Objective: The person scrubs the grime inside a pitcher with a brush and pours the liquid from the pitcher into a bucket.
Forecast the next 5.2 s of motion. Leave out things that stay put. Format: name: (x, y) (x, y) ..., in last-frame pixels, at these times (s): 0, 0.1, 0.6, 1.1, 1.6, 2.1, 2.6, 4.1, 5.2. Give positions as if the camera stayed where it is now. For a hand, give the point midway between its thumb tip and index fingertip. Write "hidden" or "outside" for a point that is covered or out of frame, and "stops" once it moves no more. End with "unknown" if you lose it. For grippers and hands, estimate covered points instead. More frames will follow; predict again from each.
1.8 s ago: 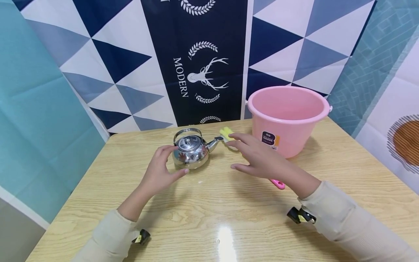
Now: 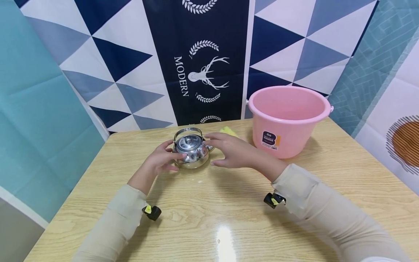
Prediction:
round steel teapot lid: (190, 142) (190, 142) (190, 142) (190, 142) (186, 144) (185, 146) (184, 146) (185, 141) (196, 155)
right hand: (214, 153) (214, 153) (211, 153) (204, 151) (194, 147) (190, 144) (192, 145) (195, 142) (207, 158)

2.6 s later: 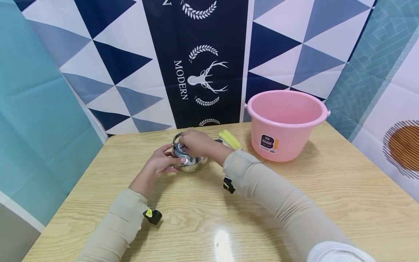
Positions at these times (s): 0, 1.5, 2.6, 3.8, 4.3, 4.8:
round steel teapot lid: (183, 149) (184, 144) (195, 158) (218, 181) (222, 184) (222, 184)
right hand: (191, 148) (194, 145) (206, 161) (229, 183) (232, 185) (232, 185)

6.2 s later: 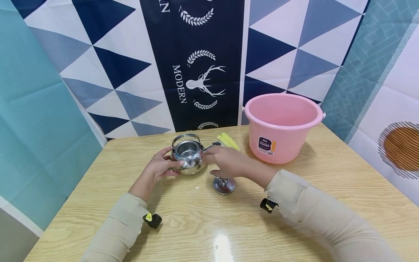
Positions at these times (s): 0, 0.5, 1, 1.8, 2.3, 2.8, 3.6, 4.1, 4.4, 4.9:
steel tea strainer basket: (187, 150) (187, 150) (187, 150) (183, 150) (182, 149) (182, 148) (183, 143) (187, 146) (190, 148) (195, 159)
right hand: (214, 168) (206, 163) (200, 160) (197, 162) (195, 158) (194, 156) (194, 152) (199, 152) (202, 155) (207, 167)

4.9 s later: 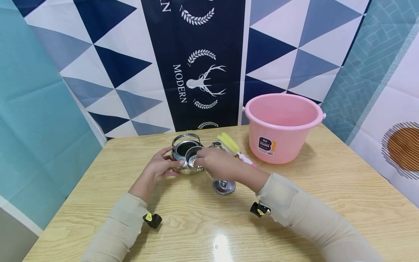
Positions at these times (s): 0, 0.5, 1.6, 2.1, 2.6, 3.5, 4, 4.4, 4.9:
steel tea strainer basket: (194, 158) (197, 169) (197, 186) stops
right hand: (207, 166) (211, 177) (212, 194) (207, 193) (209, 189) (245, 167) (259, 170) (263, 174) (259, 172)

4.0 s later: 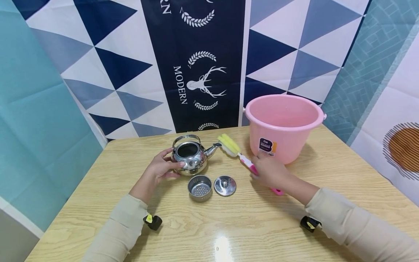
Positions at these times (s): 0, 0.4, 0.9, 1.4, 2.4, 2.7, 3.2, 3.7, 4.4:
yellow sponge brush with pink handle: (247, 162) (248, 162) (245, 163) (245, 158) (242, 137) (239, 141) (234, 144) (227, 138) (215, 132)
right hand: (260, 172) (264, 175) (260, 173) (259, 168) (265, 150) (262, 150) (258, 148) (251, 140) (239, 134)

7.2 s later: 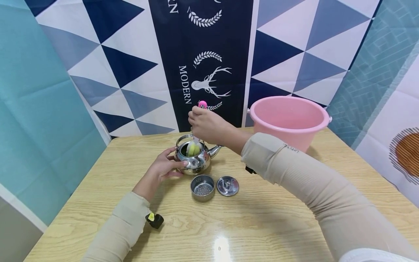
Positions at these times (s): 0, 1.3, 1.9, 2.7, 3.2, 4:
yellow sponge brush with pink handle: (196, 137) (191, 140) (196, 138) (196, 137) (189, 142) (198, 142)
right hand: (207, 127) (200, 131) (206, 128) (207, 132) (199, 131) (208, 132)

